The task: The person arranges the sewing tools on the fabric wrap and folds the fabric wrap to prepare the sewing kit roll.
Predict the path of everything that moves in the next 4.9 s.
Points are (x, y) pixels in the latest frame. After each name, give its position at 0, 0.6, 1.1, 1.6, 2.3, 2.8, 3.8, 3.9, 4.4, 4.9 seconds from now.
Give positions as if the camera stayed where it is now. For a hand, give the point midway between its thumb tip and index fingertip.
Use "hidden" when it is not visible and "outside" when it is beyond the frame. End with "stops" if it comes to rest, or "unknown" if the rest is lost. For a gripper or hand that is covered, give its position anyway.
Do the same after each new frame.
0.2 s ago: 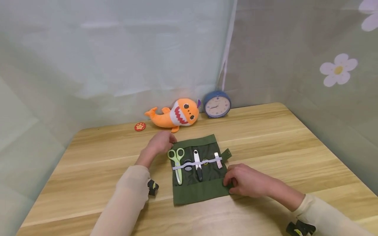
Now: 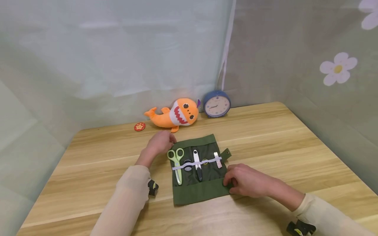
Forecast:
green fabric wrap with strapped-in sewing tools: (200, 170) (198, 174) (200, 173) (202, 170) (204, 168) (204, 168) (205, 166) (204, 166) (205, 164) (203, 159)
left hand: (166, 143) (159, 157) (158, 169) (168, 170) (170, 173) (170, 172) (173, 193) (173, 193) (171, 191) (171, 183)
right hand: (221, 190) (231, 177) (227, 164) (222, 154) (219, 147) (219, 146) (226, 182) (228, 182) (228, 174) (229, 166)

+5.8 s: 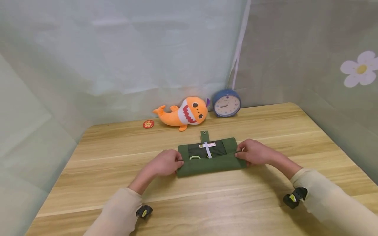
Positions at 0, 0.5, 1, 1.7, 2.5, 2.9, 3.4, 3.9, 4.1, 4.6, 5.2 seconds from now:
green fabric wrap with strapped-in sewing tools: (210, 158) (210, 157) (210, 158) (210, 158) (210, 156) (209, 154) (210, 153) (210, 153) (210, 153) (210, 150) (209, 147)
left hand: (175, 165) (176, 166) (178, 165) (178, 170) (177, 170) (175, 165) (184, 160) (188, 162) (187, 161) (186, 156) (181, 145)
right hand: (230, 157) (230, 156) (229, 158) (234, 164) (234, 160) (233, 154) (232, 153) (232, 154) (232, 153) (231, 146) (227, 139)

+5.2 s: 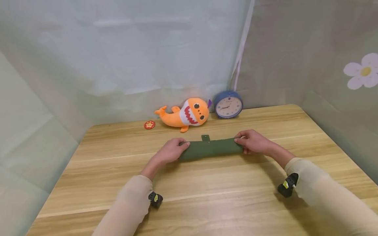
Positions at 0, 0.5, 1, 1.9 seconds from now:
left hand: (182, 146) (181, 147) (190, 143) (199, 144)
right hand: (228, 141) (227, 141) (227, 141) (213, 133)

